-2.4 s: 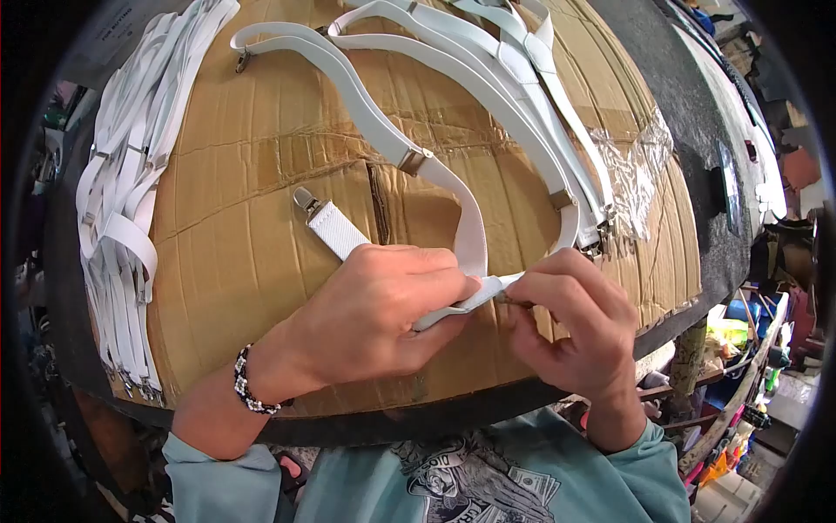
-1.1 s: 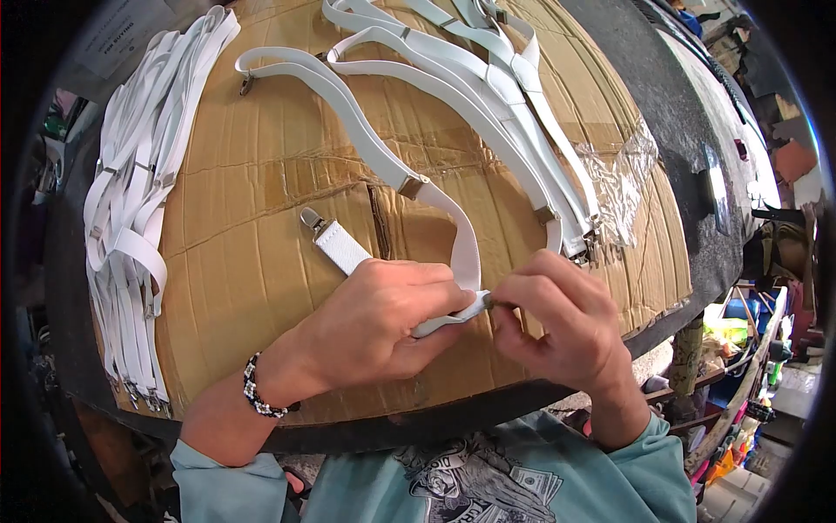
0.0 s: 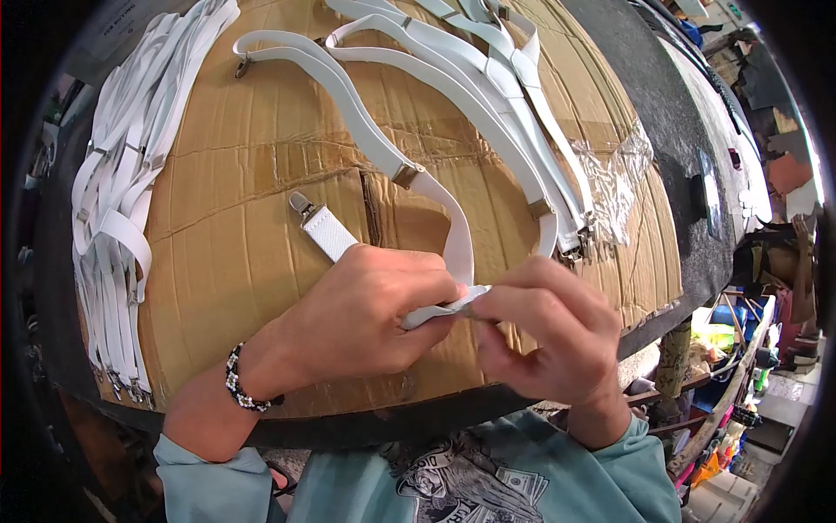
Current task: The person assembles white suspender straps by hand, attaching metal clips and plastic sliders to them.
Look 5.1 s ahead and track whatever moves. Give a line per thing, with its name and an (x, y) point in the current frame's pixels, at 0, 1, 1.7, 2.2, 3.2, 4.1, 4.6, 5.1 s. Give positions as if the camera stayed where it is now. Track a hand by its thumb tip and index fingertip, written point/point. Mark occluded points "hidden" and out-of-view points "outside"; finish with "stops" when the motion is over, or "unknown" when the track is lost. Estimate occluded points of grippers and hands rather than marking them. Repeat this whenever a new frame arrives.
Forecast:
white Y-shaped suspenders: (430, 187) (428, 188) (428, 189) (430, 188) (449, 176) (421, 200) (422, 201) (416, 194)
small brown stone-like lump: (469, 311) (462, 309) (490, 297) (499, 294) hidden hidden hidden hidden
left hand: (445, 322)/(463, 295) (445, 326)/(468, 299) (446, 325)/(470, 296) (447, 318)/(469, 294) (413, 321)/(458, 287) (413, 356)/(424, 322) (411, 343)/(430, 314) (434, 326)/(424, 304)
right hand: (486, 319)/(484, 301) (481, 317)/(477, 295) (503, 308)/(501, 289) (506, 304)/(510, 285) (525, 264)/(525, 251) (471, 331)/(458, 319) (499, 346)/(488, 322) (488, 328)/(484, 307)

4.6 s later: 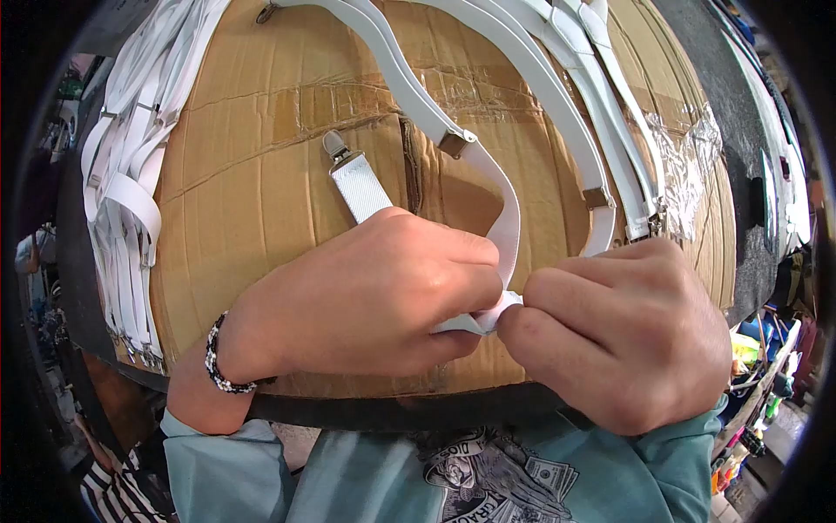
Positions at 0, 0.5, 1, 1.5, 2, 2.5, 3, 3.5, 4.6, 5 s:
white Y-shaped suspenders: (477, 158) (469, 149) (457, 146) (493, 142) (502, 144) (525, 135) (527, 138) (527, 148) (516, 145) (520, 141)
small brown stone-like lump: hidden hidden hidden (700, 228) (681, 231) (662, 234) (645, 236) (642, 147) (526, 311) (560, 293)
left hand: (448, 331)/(475, 300) (478, 315)/(469, 289) (474, 307)/(517, 285) (470, 305)/(516, 269) (482, 293)/(488, 251) (496, 282)/(526, 237) (481, 318)/(561, 296) (483, 293)/(530, 269) (487, 300)/(523, 271) (500, 298)/(532, 273)
right hand: (552, 350)/(546, 322) (543, 327)/(544, 305) (596, 283)/(613, 262) (633, 199)/(630, 182) (579, 247)/(601, 219) (567, 251)/(588, 203) (548, 242)/(568, 186) (636, 155)/(612, 133) (541, 316)/(548, 295) (564, 301)/(572, 280)

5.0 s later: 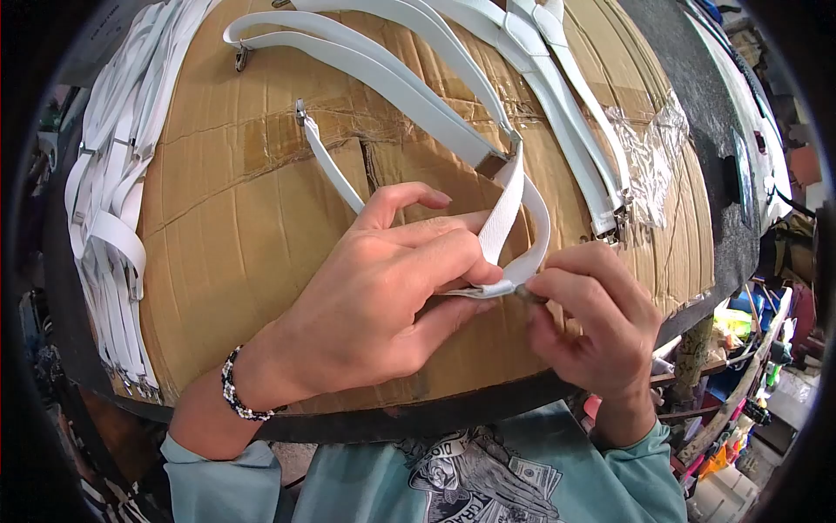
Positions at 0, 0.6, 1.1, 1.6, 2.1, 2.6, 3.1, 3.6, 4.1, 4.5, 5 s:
small brown stone-like lump: (528, 294) (532, 302) (534, 301) (532, 304) (529, 307) (514, 315) (509, 312) (514, 315) (496, 319) (535, 306) (531, 306)
left hand: (470, 305)/(497, 279) (464, 310)/(499, 283) (462, 312)/(488, 288) (470, 311)/(488, 288) (464, 314)/(490, 290) (465, 312)/(491, 288) (463, 312)/(489, 291) (472, 315)/(500, 291) (467, 312)/(497, 291) (474, 315)/(505, 288) (475, 320)/(505, 293)
right hand: (534, 302)/(537, 281) (536, 309)/(544, 289) (535, 309)/(539, 285) (534, 309)/(538, 289) (532, 308)/(537, 289) (517, 315)/(523, 296) (523, 316)/(519, 295) (528, 317)/(526, 297) (508, 326)/(517, 306) (537, 314)/(547, 297) (533, 314)/(542, 295)

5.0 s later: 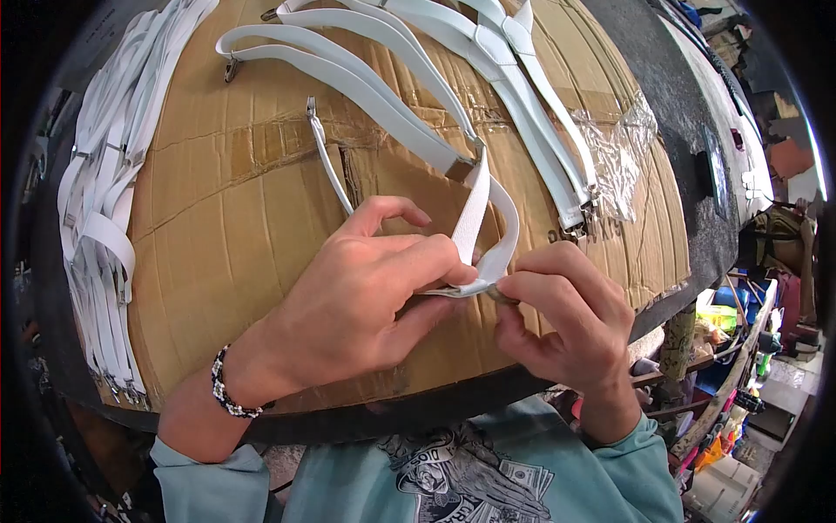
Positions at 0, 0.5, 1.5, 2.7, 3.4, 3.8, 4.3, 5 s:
white Y-shaped suspenders: (447, 160) (441, 136) (438, 141) (464, 183) (458, 190) stops
small brown stone-like lump: (502, 294) (544, 290) hidden hidden (571, 297) (586, 330) (503, 317) (498, 314)
left hand: (449, 311)/(475, 282) (450, 290)/(466, 263) (460, 306)/(475, 284) (437, 324)/(469, 285) (435, 327)/(462, 287) (441, 320)/(464, 291) (431, 322)/(460, 291) (423, 325)/(459, 287)
right hand: (505, 303)/(510, 281) (538, 296)/(555, 276) (504, 327)/(487, 318) (491, 319)/(497, 296) (542, 309)/(546, 269) (562, 344)/(548, 316) (497, 337)/(507, 294) (484, 329)/(509, 297)

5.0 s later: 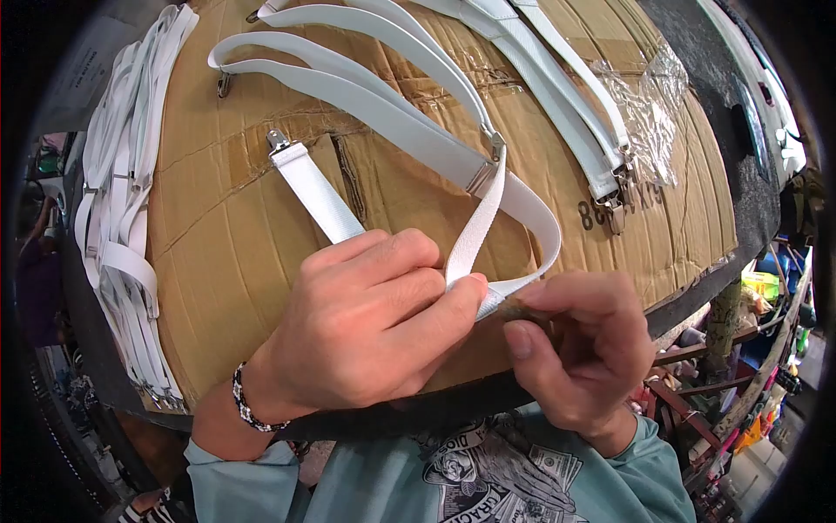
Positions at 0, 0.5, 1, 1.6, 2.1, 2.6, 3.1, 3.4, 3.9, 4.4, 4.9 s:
small brown stone-like lump: (517, 309) (505, 318) (502, 312) (522, 317) (515, 322) (485, 338) (494, 317) (522, 314) (539, 300) (533, 291) (533, 293)
left hand: (440, 320)/(472, 279) (442, 326)/(477, 286) (436, 324)/(472, 281) (434, 326)/(472, 281) (441, 324)/(472, 281) (448, 316)/(472, 278) (445, 313)/(474, 280) (443, 316)/(477, 282) (443, 313)/(476, 282) (445, 309)/(475, 279) (455, 302)/(471, 275)
right hand: (503, 326)/(529, 289) (502, 331)/(524, 326) (499, 326)/(519, 314) (510, 323)/(530, 314) (506, 336)/(524, 318) (490, 348)/(500, 339) (495, 326)/(509, 317) (510, 325)/(534, 314) (533, 309)/(553, 296) (524, 311)/(544, 299) (525, 307)/(550, 295)

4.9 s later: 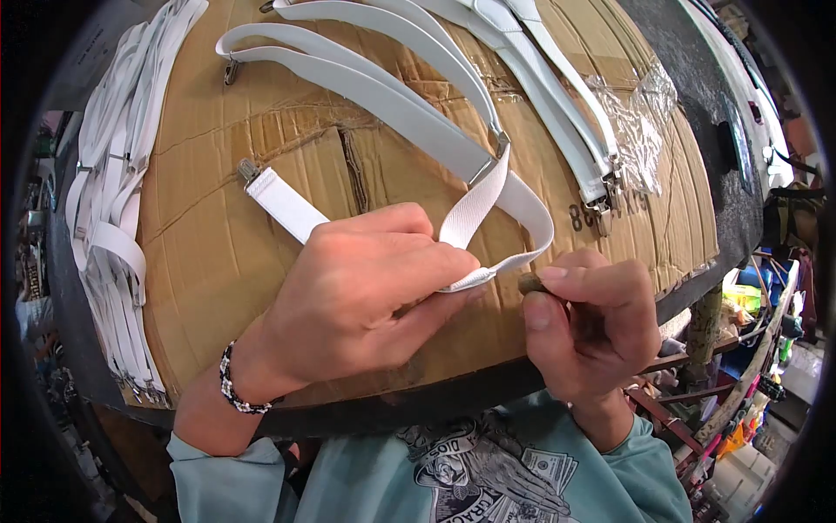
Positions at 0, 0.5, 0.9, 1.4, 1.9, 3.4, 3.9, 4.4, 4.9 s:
white Y-shaped suspenders: (470, 162) (468, 163) (469, 169) (468, 170) (468, 169) (473, 175) (475, 176) (473, 175) (455, 143)
small brown stone-like lump: (530, 284) (588, 266) (465, 295) (518, 276) (524, 277) (561, 254) (558, 256) (584, 225) (586, 220)
left hand: (452, 294)/(471, 267) (460, 303)/(472, 265) (439, 301)/(470, 264) (448, 303)/(476, 266) (448, 301)/(473, 266) (460, 312)/(463, 278) (458, 316)/(469, 281) (456, 327)/(478, 274) (451, 258)/(468, 158)
right hand: (522, 297)/(546, 285) (571, 295)/(597, 243) (490, 294)/(483, 276) (523, 277)/(510, 264) (536, 276)/(523, 261) (562, 261)/(574, 233) (555, 266)/(564, 234) (583, 241)/(588, 201) (588, 232)/(585, 176)

